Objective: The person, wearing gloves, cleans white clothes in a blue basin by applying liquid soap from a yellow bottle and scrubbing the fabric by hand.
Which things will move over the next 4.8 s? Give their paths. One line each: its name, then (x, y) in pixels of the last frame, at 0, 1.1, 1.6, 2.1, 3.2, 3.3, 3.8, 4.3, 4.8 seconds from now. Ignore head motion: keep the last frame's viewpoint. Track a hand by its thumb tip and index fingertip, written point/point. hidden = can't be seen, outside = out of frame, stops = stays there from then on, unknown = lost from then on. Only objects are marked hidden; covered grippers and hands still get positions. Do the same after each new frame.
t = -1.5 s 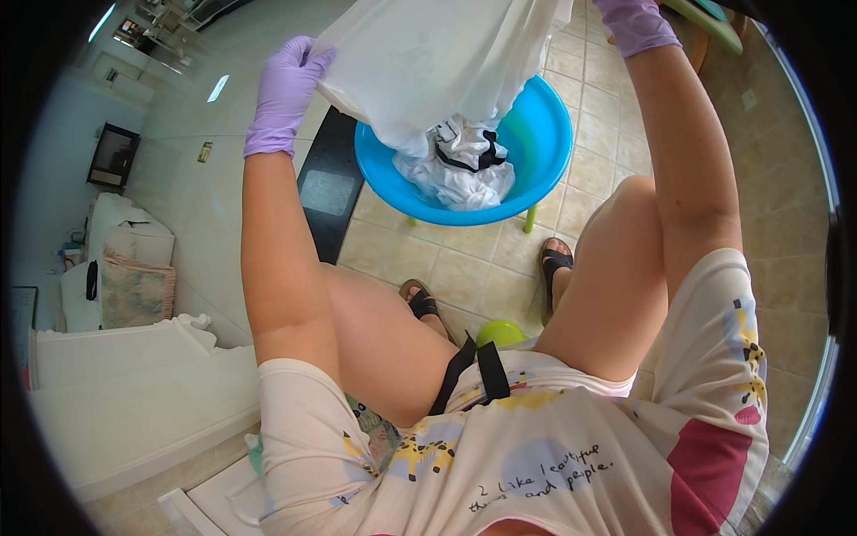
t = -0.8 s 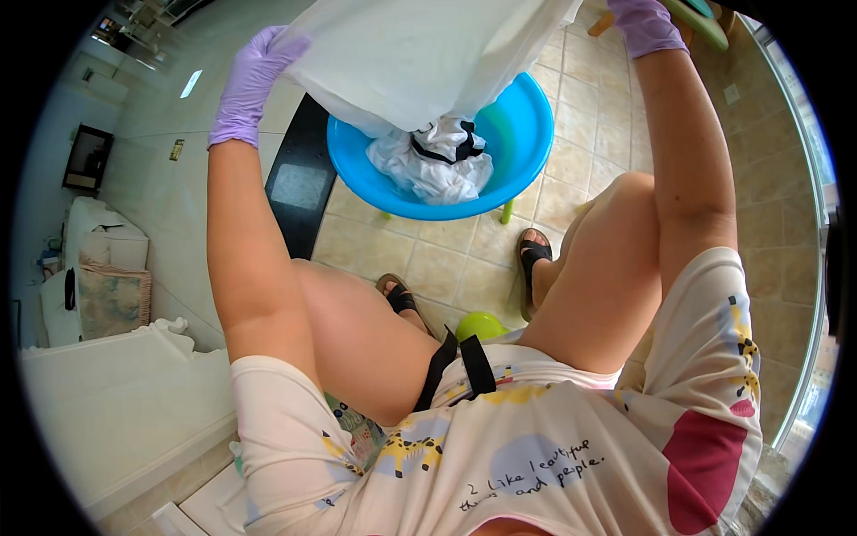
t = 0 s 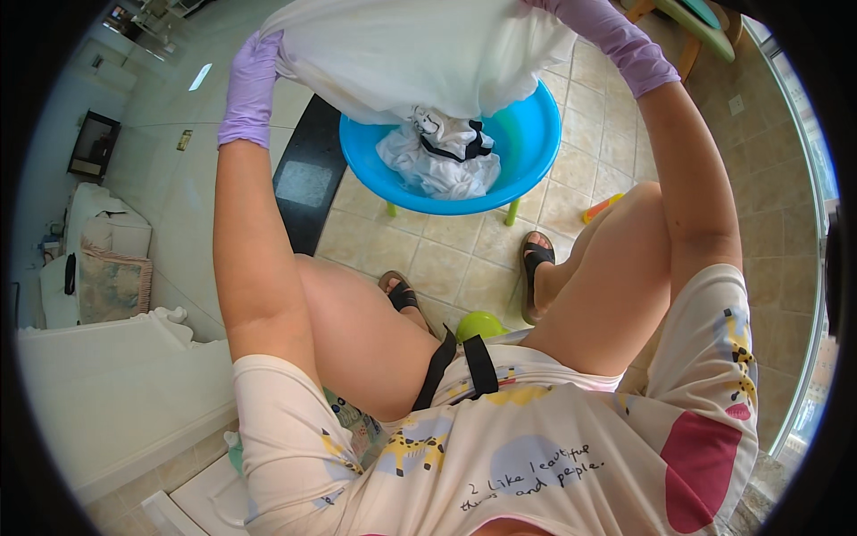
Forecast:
white garment: (418, 56) (433, 142) (417, 154) (409, 162) (422, 159) (423, 161) (417, 165) (425, 160) (422, 160)
left hand: (275, 31)/(283, 26) (344, 115)/(355, 120) (329, 115)/(336, 135) (329, 119)/(334, 140) (323, 127)/(323, 150) (323, 130)/(322, 150) (334, 141)/(331, 151) (332, 134)/(337, 139) (323, 118)/(330, 126)
right hand: (529, 4)/outside (489, 82)/(490, 93) (472, 101)/(480, 99) (455, 142)/(439, 118) (469, 205)/(465, 201) (472, 206)/(468, 202) (491, 151)/(484, 143) (585, 51)/(582, 49) (553, 85)/(549, 80)

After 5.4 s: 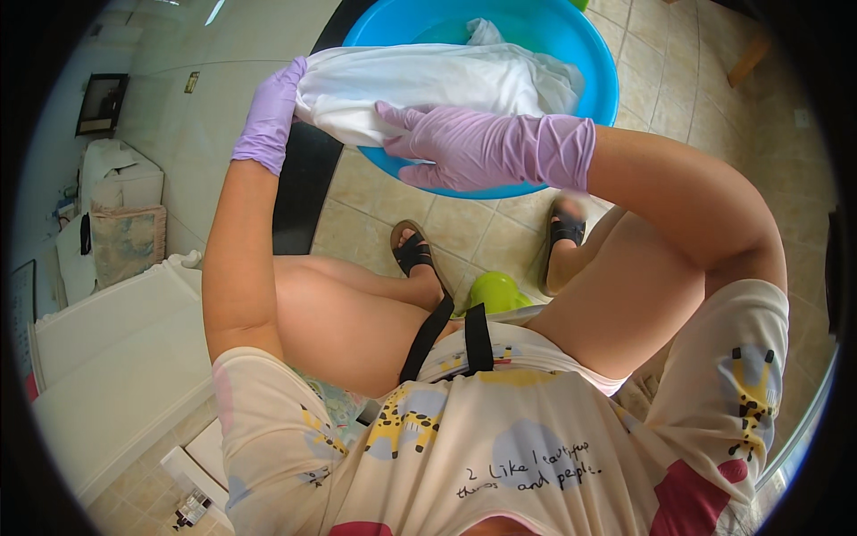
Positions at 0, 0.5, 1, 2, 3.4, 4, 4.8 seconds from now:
white garment: (431, 83) (434, 97) (437, 104) (422, 101) (455, 107) (443, 96) (428, 94)
yellow soap bottle with orange label: (652, 190) (652, 190) (652, 190) (652, 190) (723, 89) (618, 30) (502, 50)
left hand: (302, 60)/(310, 69) (299, 56)/(306, 65) (311, 58)/(326, 69) (318, 78)/(320, 84) (367, 73)/(366, 70) (341, 49)/(349, 39) (324, 34)/(341, 20)
right hand: (415, 174)/(396, 148) (419, 203)/(397, 172) (445, 235)/(418, 196) (688, 219)/(704, 219) (710, 84)/(713, 60) (590, 30)/outside (494, 76)/(485, 32)

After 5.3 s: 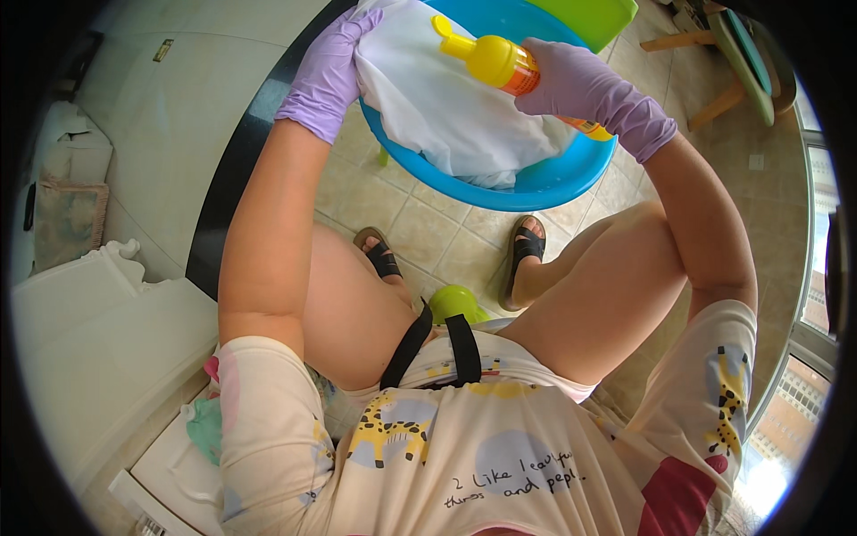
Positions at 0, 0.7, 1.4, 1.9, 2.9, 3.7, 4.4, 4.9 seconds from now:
yellow soap bottle with orange label: (533, 80) (525, 75) (523, 73) (543, 67) (528, 84) (533, 89) (608, 116) (608, 124)
left hand: (370, 8)/outside (372, 7)/outside (377, 5)/(398, 0) (380, 5)/(398, 4) (370, 2)/(398, 6) (373, 3)/(403, 8) (361, 6)/(393, 9) (350, 11)/(376, 3)
right hand: (525, 99)/(525, 63) (521, 95)/(520, 61) (521, 92)/(522, 59) (528, 85)/(543, 61) (536, 108)/(543, 88) (541, 112)/(545, 93) (591, 130)/(601, 101) (591, 136)/(601, 111)

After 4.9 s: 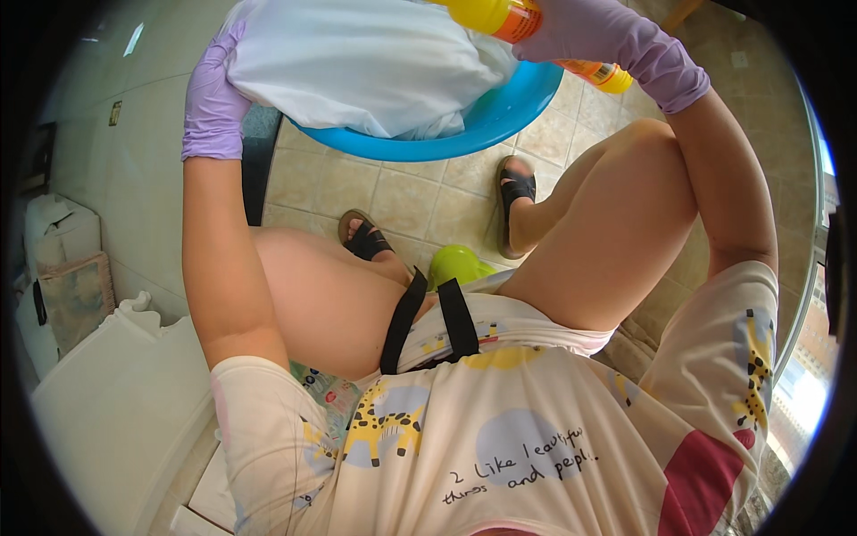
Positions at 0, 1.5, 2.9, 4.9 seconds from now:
yellow soap bottle with orange label: (542, 32) (505, 37) (453, 61) (641, 52)
left hand: (235, 23)/(259, 4) (228, 28)/(253, 6) (234, 28)/(258, 1) (204, 52)/(224, 32)
right hand: (526, 51)/(534, 22) (510, 61)/(516, 35) (467, 79)/(469, 53) (616, 53)/(616, 28)

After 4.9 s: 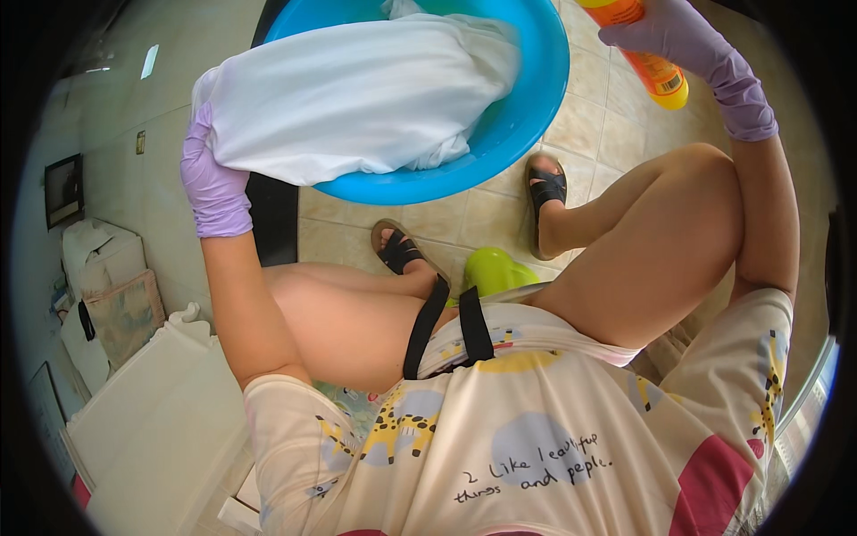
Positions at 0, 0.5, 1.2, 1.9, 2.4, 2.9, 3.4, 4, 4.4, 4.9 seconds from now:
yellow soap bottle with orange label: (640, 38) (437, 22) (307, 80) (298, 74) (295, 71) (304, 73) (289, 84) (399, 85) (448, 81) (588, 26)
left hand: (204, 110)/(220, 84) (217, 95)/(232, 73) (236, 85)/(245, 61) (239, 80)/(247, 57) (239, 79)/(250, 54) (241, 77)/(251, 54) (231, 76)/(255, 50) (241, 77)/(252, 57) (241, 80)/(250, 58) (236, 80)/(246, 62)
right hand: (613, 43)/(610, 12) (524, 42)/(530, 6) (428, 59)/(439, 28) (393, 53)/(400, 22) (394, 48)/(403, 14) (405, 49)/(412, 13) (407, 47)/(416, 11) (480, 66)/(477, 31) (508, 65)/(500, 30) (604, 36)/(596, 3)

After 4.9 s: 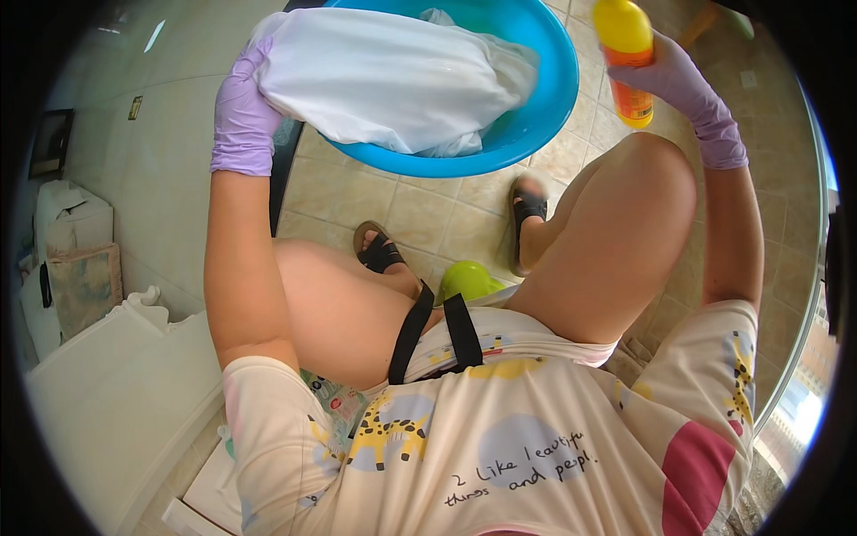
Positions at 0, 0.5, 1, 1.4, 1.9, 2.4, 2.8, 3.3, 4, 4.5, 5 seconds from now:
white garment: (391, 80) (382, 89) (406, 67) (388, 51) (409, 27) (430, 13) (413, 51) (426, 85) (457, 63) (442, 69) (453, 63)
yellow soap bottle with orange label: (627, 56) (645, 141) hidden hidden hidden hidden (667, 171) stops
left hand: (267, 41)/(278, 28) (246, 53)/(263, 40) (274, 14)/(295, 1) outside (328, 22)/(333, 26) outside/(393, 6) (313, 9)/outside (388, 8)/(414, 3) (364, 3)/(391, 1) (362, 10)/(389, 10) (378, 13)/(408, 3)
right hand: (616, 71)/(613, 43) (578, 160)/(579, 158) (614, 188)/(614, 197) (429, 21)/outside outside outside (294, 66)/(303, 47) outside (362, 5)/(383, 2) (319, 46)/(333, 37) (347, 21)/(356, 16)

